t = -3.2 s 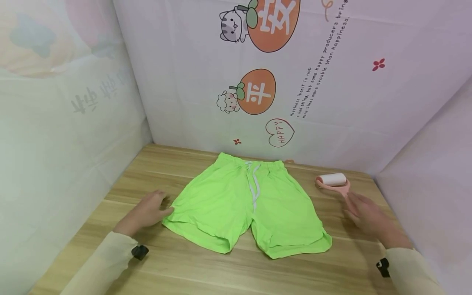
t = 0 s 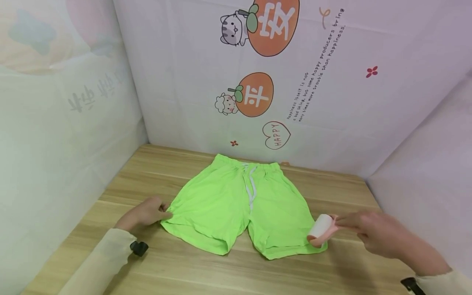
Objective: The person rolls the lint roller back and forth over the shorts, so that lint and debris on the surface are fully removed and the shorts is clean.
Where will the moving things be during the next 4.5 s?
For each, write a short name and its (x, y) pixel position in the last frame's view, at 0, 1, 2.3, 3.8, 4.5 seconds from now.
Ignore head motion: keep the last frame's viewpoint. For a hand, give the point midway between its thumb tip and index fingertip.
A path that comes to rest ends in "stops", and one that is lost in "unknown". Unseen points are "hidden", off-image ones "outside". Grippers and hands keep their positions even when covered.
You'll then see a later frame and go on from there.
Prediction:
pink lint roller with white roll: (324, 229) (294, 217) (230, 188) (184, 205) (233, 206)
right hand: (354, 227) (316, 212) (252, 182) (208, 198) (260, 196)

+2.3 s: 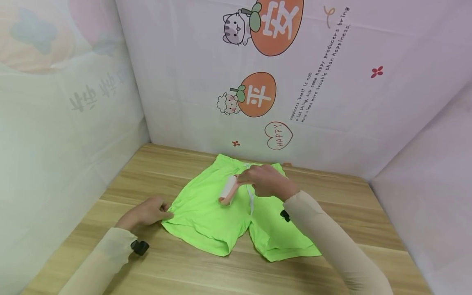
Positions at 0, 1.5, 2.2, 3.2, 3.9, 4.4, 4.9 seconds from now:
pink lint roller with white roll: (231, 189) (185, 205) (234, 207) (314, 222) (335, 224) (313, 225) (291, 219)
right hand: (253, 183) (209, 199) (261, 198) (347, 220) (368, 221) (343, 217) (318, 213)

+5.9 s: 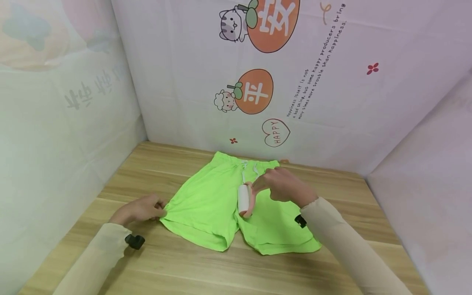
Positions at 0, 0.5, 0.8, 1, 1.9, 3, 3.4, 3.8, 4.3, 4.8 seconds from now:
pink lint roller with white roll: (246, 198) (236, 193) (222, 192) (212, 192) (180, 186) (219, 180) (234, 181) (248, 180) (269, 184) (287, 192)
right hand: (270, 189) (257, 182) (242, 183) (234, 183) (204, 181) (242, 175) (258, 176) (273, 175) (296, 181) (316, 191)

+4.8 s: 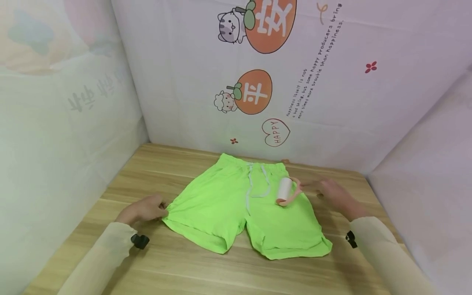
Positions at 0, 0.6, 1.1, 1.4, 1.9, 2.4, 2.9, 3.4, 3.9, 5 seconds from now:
pink lint roller with white roll: (288, 191) (307, 198) (324, 203) (339, 202) (303, 188) (288, 179) (266, 176) (240, 175) (221, 172) (225, 164)
right hand: (317, 189) (337, 198) (357, 202) (364, 200) (328, 184) (310, 176) (288, 171) (261, 170) (240, 168) (246, 160)

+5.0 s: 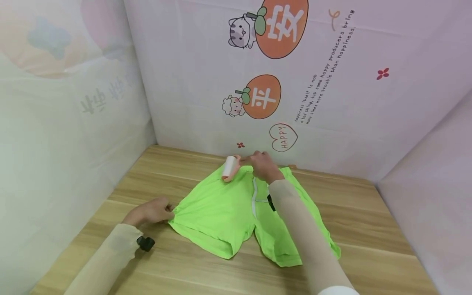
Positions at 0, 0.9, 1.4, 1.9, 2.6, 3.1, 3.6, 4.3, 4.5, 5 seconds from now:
pink lint roller with white roll: (232, 168) (268, 170) (292, 174) (315, 182) (309, 192) (294, 191) (268, 190) (233, 191) (225, 191) (216, 190)
right hand: (253, 165) (292, 168) (318, 172) (338, 179) (330, 188) (310, 184) (286, 182) (252, 182) (244, 182) (235, 182)

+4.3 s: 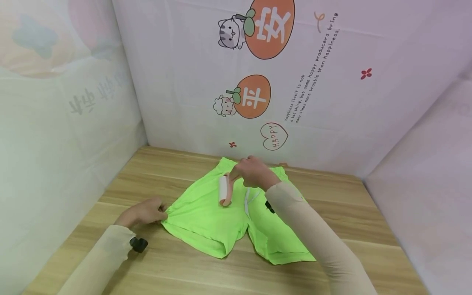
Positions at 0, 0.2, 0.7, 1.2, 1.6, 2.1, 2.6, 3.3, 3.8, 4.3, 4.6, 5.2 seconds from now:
pink lint roller with white roll: (226, 189) (218, 190) (208, 189) (197, 188) (184, 191) (179, 200) (190, 208) (230, 204) (256, 202) (268, 205) (280, 206) (304, 210)
right hand: (244, 180) (236, 180) (227, 181) (218, 181) (209, 185) (204, 193) (217, 199) (256, 196) (283, 197) (297, 200) (309, 202) (334, 209)

